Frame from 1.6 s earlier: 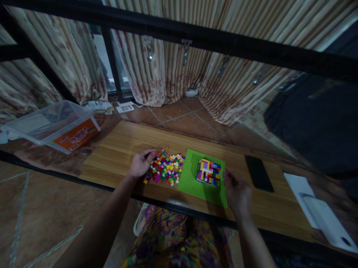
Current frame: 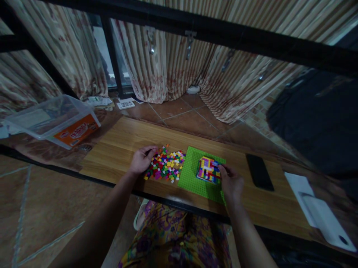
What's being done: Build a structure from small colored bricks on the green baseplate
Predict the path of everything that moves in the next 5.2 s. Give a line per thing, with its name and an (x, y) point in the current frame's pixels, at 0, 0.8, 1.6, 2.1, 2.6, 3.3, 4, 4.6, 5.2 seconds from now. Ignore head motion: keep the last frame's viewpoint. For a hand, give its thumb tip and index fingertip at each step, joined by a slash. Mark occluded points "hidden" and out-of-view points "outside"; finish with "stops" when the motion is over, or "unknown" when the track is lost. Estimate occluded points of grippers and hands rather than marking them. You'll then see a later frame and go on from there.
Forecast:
small green brick: hidden hidden hidden (173, 172) (218, 177) (219, 174) (218, 172) stops
right hand: (220, 166)/(220, 166) (186, 180)/(183, 178) (173, 180)/(170, 175) (175, 175)/(171, 174) (217, 178)/(220, 178) (222, 175)/(222, 175) (220, 174)/(221, 173) stops

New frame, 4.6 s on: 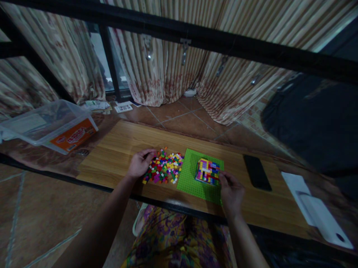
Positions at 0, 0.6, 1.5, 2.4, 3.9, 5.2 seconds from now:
right hand: (221, 175)/(219, 173) (219, 173)/(221, 173) (215, 180)/(222, 173) (200, 176)/(198, 170) (222, 173)/(222, 171) (223, 172)/(222, 174)

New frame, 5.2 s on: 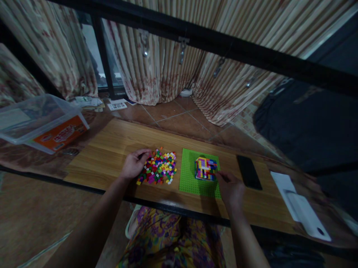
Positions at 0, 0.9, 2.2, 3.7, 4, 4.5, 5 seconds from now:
small red brick: hidden hidden (148, 184) (214, 173) stops
right hand: (217, 173)/(217, 174) (228, 179)/(226, 177) (150, 185)/(148, 184) (217, 176)/(216, 175) (216, 174)/(215, 173) stops

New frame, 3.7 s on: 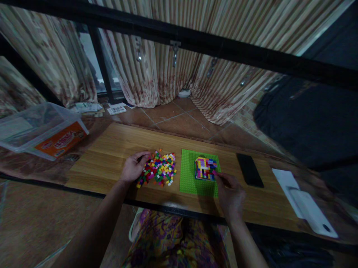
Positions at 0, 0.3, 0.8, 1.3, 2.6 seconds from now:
right hand: (217, 176)/(216, 175) (216, 174)/(215, 173) (215, 175)/(215, 172) (215, 176)/(212, 173) (197, 193)/(193, 189)

